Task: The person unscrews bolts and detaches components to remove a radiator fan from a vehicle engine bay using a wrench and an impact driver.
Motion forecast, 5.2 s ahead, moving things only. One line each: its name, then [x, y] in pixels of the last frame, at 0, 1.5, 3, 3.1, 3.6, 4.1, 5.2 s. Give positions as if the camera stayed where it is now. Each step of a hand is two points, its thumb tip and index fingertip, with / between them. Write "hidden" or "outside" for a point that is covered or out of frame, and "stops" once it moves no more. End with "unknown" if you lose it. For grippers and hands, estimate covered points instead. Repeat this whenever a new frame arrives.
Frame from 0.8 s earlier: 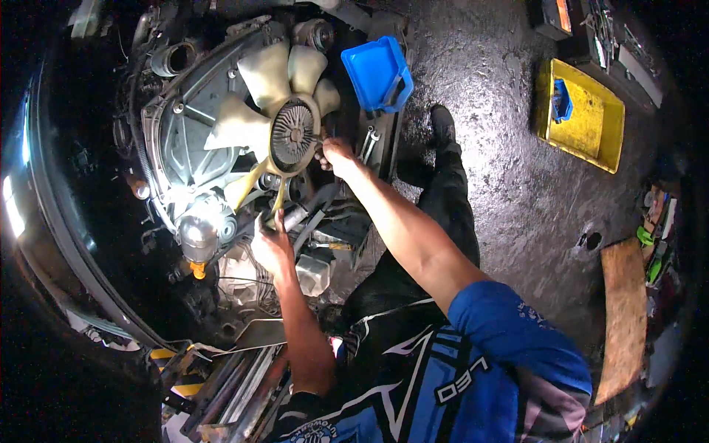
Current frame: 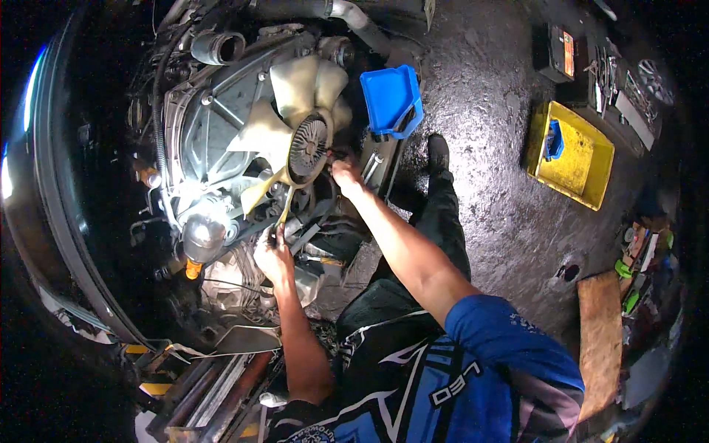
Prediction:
left hand: [280, 228]/[276, 229] [280, 224]/[278, 224] [282, 224]/[273, 225] [284, 224]/[273, 225] [258, 258]/[260, 258] [275, 261]/[278, 270] [287, 221]/[281, 228]

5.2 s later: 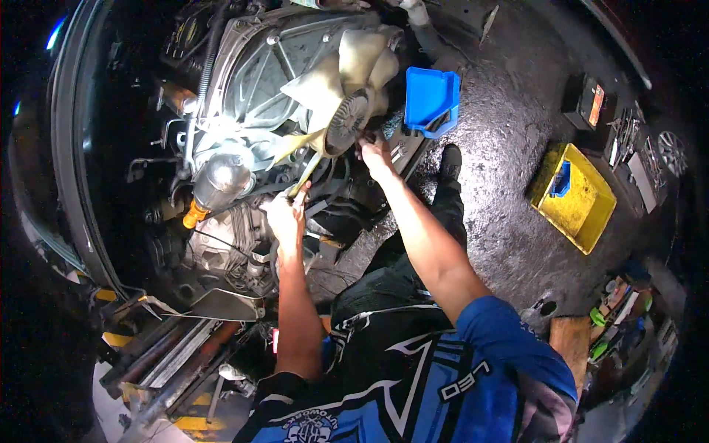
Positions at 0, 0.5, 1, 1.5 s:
right hand: [362, 133]/[361, 134] [365, 132]/[366, 128] [367, 131]/[369, 116] [362, 135]/[368, 127]

